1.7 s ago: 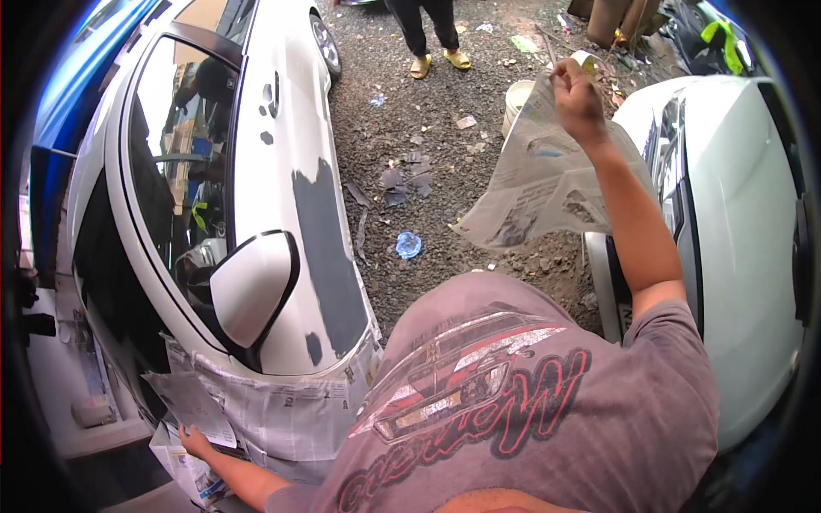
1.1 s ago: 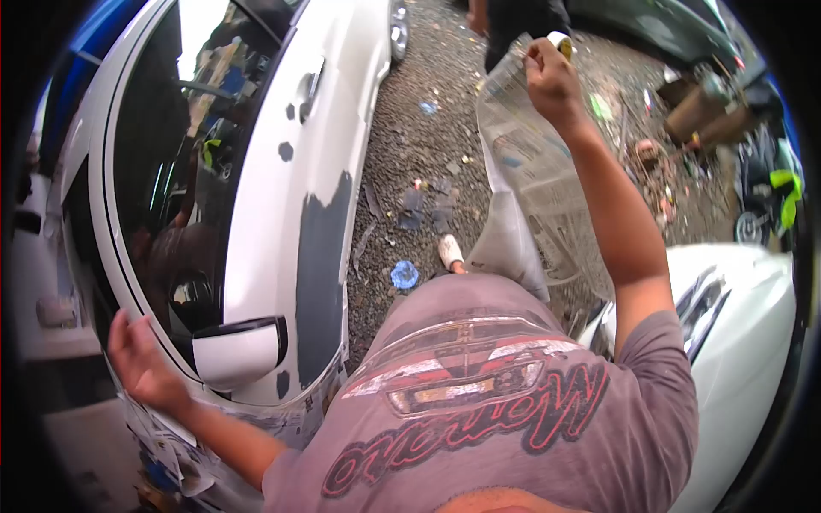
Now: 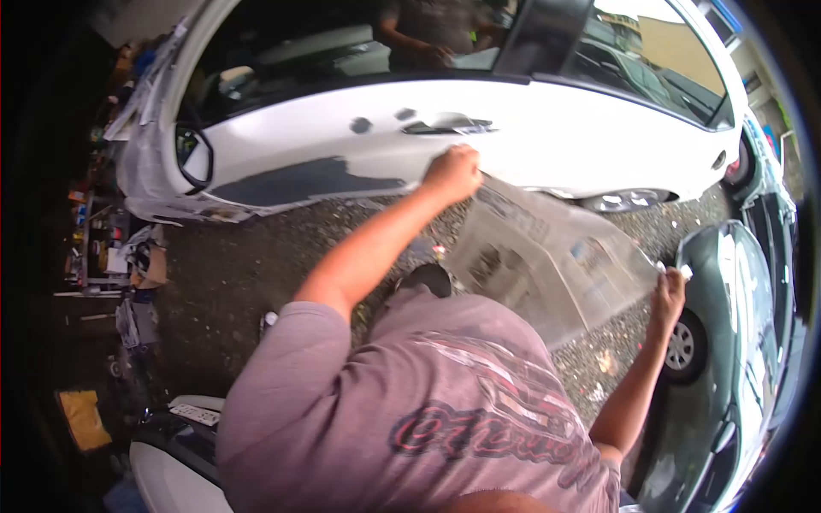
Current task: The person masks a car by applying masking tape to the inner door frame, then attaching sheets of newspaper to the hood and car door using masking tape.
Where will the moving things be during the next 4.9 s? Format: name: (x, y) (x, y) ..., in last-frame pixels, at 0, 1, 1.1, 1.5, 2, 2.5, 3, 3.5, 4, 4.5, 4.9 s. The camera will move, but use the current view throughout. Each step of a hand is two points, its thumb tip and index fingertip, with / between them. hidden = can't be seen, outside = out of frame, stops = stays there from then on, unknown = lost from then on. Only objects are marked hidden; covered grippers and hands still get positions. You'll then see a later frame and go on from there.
newspaper sheet: (545, 256) (594, 196) (605, 196) (634, 197) (609, 160) (575, 143) (586, 144) (661, 175) (607, 155) (577, 174) (636, 182)
masking tape roll: (676, 273) hidden hidden hidden hidden hidden hidden hidden (661, 174) (662, 154) (612, 85)
white car front door: (346, 99) (364, 103) (363, 109) (385, 160) (376, 293) (396, 314) (469, 246) stops
left hand: (477, 171)/(472, 169) (476, 144)/(466, 122) (476, 154)/(466, 133) (463, 237)/(461, 220) (395, 318)/(369, 308) (356, 332)/(322, 335) (470, 331)/(450, 317) (601, 160)/(600, 124) (620, 103)/(616, 103) (447, 110)/(443, 108) (580, 153)/(565, 124)
right hand: (663, 277)/(664, 272) (673, 171)/(673, 173) (676, 164)/(677, 165) (658, 152)/(659, 152) (633, 119)/(635, 120) (619, 95)/(621, 96) (630, 105)/(632, 107) (667, 137)/(669, 137) (649, 197)/(650, 187) (652, 170)/(651, 168) (610, 127)/(612, 119)

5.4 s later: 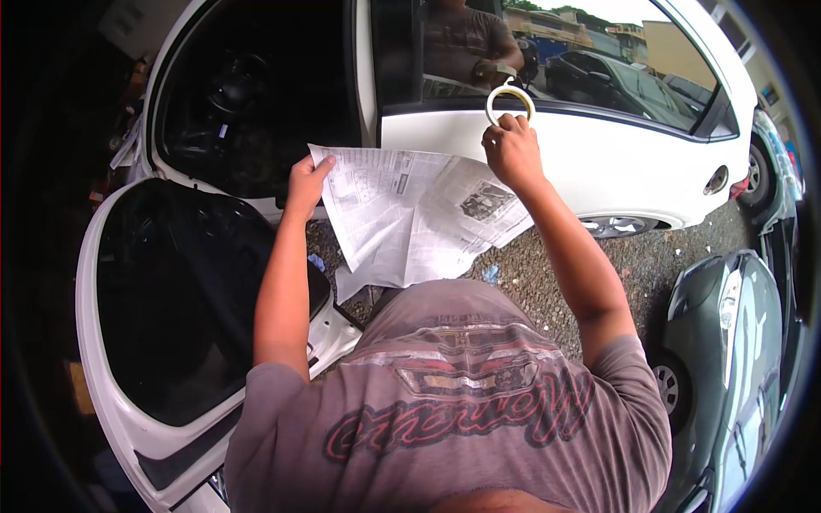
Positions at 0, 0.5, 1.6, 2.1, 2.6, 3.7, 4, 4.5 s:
newspaper sheet: (410, 212) (371, 180) (388, 147) (391, 125) (396, 124) (459, 88) stops
masking tape roll: (509, 108) (502, 176) (521, 113) (527, 95) (527, 96) (469, 83) (471, 110) (464, 119)
left hand: (333, 159)/(338, 157) (341, 136)/(344, 137) (335, 129)/(336, 128) (327, 119)/(330, 118) (326, 126)/(330, 122) (454, 68)/(457, 66) (446, 97)/(453, 89) (434, 102)/(447, 91)
right hand: (485, 142)/(488, 140) (468, 191)/(477, 180) (489, 133)/(494, 132) (490, 118)/(496, 111) (493, 120)/(496, 114) (445, 126)/(463, 117) (482, 110)/(502, 95) (480, 128)/(473, 101)

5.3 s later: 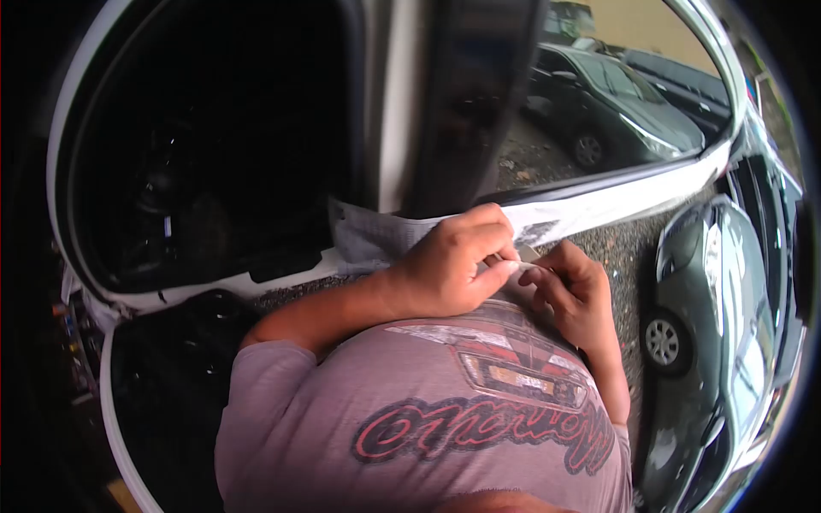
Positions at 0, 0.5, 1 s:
newspaper sheet: (423, 233) (384, 243) (389, 235)
masking tape roll: (536, 272) (585, 233) (525, 240)
short strip of masking tape: (516, 265) (315, 233) (332, 213)
left hand: (507, 263)/(507, 260) (318, 245)/(311, 240) (333, 220)/(329, 213)
right hand: (536, 271)/(538, 277) (602, 218)/(601, 217) (533, 233)/(535, 222)

